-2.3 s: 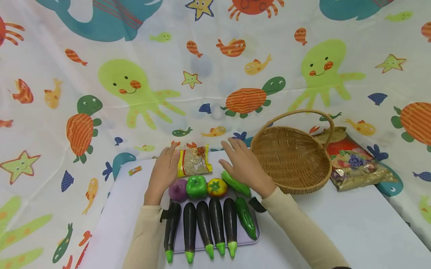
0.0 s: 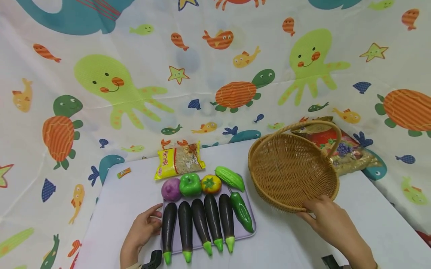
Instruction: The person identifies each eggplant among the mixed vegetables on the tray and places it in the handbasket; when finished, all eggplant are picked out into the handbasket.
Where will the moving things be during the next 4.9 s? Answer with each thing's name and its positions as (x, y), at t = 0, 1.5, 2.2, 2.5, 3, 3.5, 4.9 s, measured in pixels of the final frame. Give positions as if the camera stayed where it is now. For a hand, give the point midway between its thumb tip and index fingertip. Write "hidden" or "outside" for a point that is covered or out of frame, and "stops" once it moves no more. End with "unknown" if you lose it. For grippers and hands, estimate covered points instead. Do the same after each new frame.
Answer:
dark purple eggplant: (227, 219) (226, 217) (232, 210) (232, 210) (248, 216) (292, 152) (279, 160)
right hand: (296, 217) (219, 247) (232, 225) (230, 219) (259, 213) (311, 149) (289, 155)

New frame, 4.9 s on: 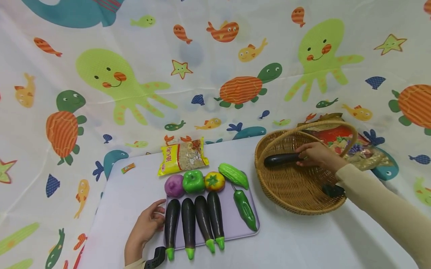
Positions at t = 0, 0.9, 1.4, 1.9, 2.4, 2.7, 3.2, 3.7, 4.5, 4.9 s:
dark purple eggplant: (284, 159) (284, 160) (286, 160) (296, 185) stops
dark purple eggplant: (215, 217) (215, 217) (215, 217) (215, 217) (215, 217) (216, 216) (216, 216) (220, 211) (228, 209) (258, 202)
right hand: (295, 154) (295, 155) (298, 153) (282, 155) (219, 237) (206, 243) (209, 241) (221, 230) (238, 213) (275, 198)

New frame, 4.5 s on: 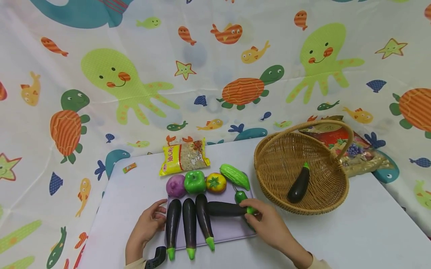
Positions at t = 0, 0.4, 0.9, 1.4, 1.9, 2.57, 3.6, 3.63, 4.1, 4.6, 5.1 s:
dark purple eggplant: (229, 209) (260, 203) (312, 160) (290, 154) (284, 163) (285, 166) (289, 173) (289, 173) (291, 177) (294, 182) (293, 181)
right hand: (239, 213) (277, 199) (330, 158) (305, 147) (297, 155) (296, 158) unknown

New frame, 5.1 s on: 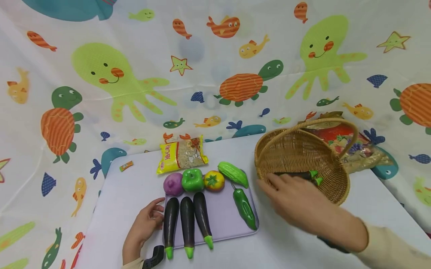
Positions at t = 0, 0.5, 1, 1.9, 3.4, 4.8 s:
dark purple eggplant: (202, 217) (202, 216) (203, 215) (212, 213) (303, 167) (286, 160)
right hand: (260, 196) (200, 250) (202, 241) (221, 220) (326, 162) (296, 154)

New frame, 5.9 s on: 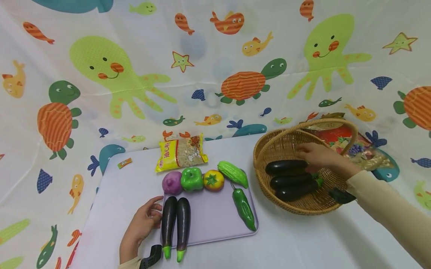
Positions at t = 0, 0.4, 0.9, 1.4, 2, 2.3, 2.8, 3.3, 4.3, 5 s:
dark purple eggplant: (183, 225) (183, 225) (183, 225) (182, 223) (189, 215) (198, 210) (207, 204) (210, 207) (251, 198) (308, 174)
right hand: (290, 154) (248, 205) (183, 250) (169, 252) (182, 244) (201, 228) (213, 211) (219, 207) (267, 193) (324, 171)

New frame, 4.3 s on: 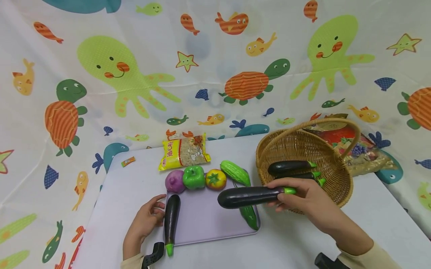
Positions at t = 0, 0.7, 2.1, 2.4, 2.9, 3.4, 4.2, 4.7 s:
dark purple eggplant: (253, 197) (311, 174) (289, 145) (288, 146) (289, 150) (287, 155) (288, 158) (287, 159)
right hand: (270, 192) (327, 170) (302, 138) (300, 138) (297, 143) (295, 148) (300, 152) (288, 157)

